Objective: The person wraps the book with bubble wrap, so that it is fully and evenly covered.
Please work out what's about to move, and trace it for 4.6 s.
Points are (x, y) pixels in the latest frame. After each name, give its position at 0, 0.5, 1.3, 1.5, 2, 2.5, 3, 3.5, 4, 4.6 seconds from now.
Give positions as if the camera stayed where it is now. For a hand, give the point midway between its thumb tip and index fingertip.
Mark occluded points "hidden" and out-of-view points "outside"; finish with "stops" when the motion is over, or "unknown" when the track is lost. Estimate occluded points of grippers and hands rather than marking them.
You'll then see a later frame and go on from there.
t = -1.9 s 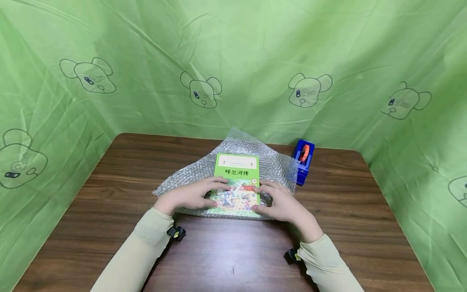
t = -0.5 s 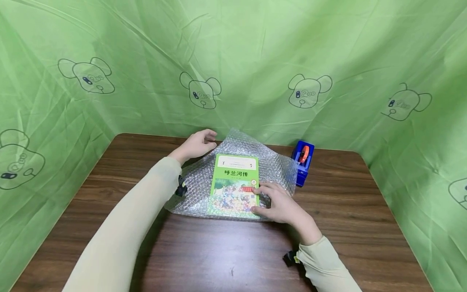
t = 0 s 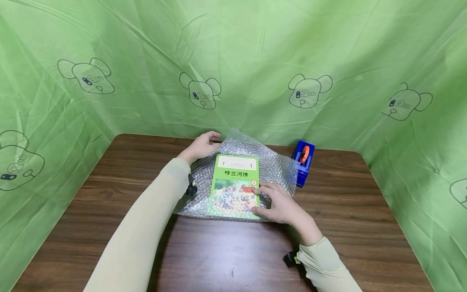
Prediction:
left hand: (219, 140) (223, 140) (236, 150) (235, 153) (235, 166) (234, 173) (233, 182) (234, 191) stops

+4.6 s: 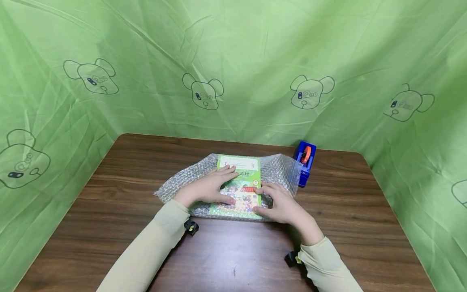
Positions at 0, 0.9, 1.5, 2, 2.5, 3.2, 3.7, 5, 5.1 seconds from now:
right hand: (254, 202) (254, 202) (254, 201) (261, 200) (281, 194) (297, 195) (291, 188) (277, 181) (275, 181)

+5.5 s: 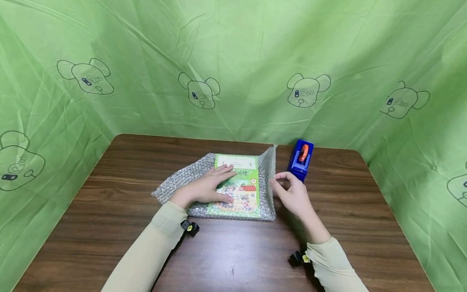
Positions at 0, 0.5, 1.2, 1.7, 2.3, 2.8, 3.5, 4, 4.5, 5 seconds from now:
right hand: (272, 180) (269, 179) (251, 174) (239, 180) (238, 181) (243, 178) (242, 175) (242, 176) (242, 176) (243, 180)

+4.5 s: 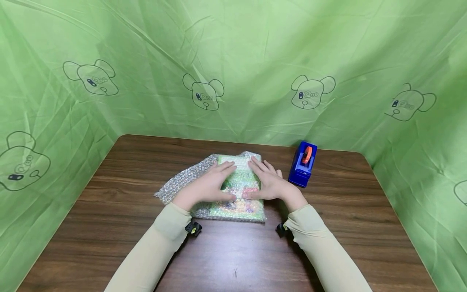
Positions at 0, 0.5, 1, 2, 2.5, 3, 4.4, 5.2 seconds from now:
right hand: (245, 178) (246, 182) (248, 194) stops

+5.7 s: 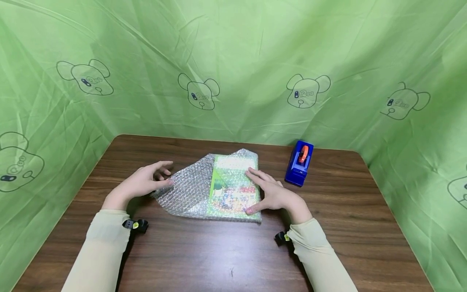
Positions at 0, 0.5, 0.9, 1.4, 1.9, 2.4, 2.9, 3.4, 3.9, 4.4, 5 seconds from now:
clear bubble wrap sheet: (220, 187) (220, 188) (220, 187) (220, 187) (224, 187) (228, 187) (232, 187) stops
left hand: (170, 173) (170, 180) (166, 187) (171, 189) (187, 185) (200, 177) (208, 172) (229, 178) (235, 183) (236, 185) (241, 188)

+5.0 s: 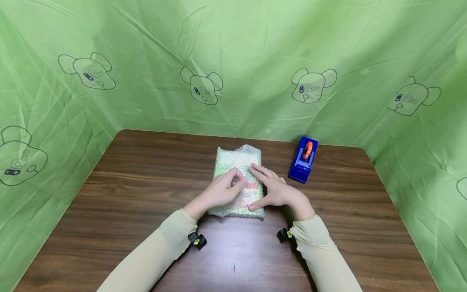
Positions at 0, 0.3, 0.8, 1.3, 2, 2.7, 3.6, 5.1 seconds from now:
left hand: (244, 184) (242, 188) (243, 192) (243, 191) (234, 189) (234, 190) unknown

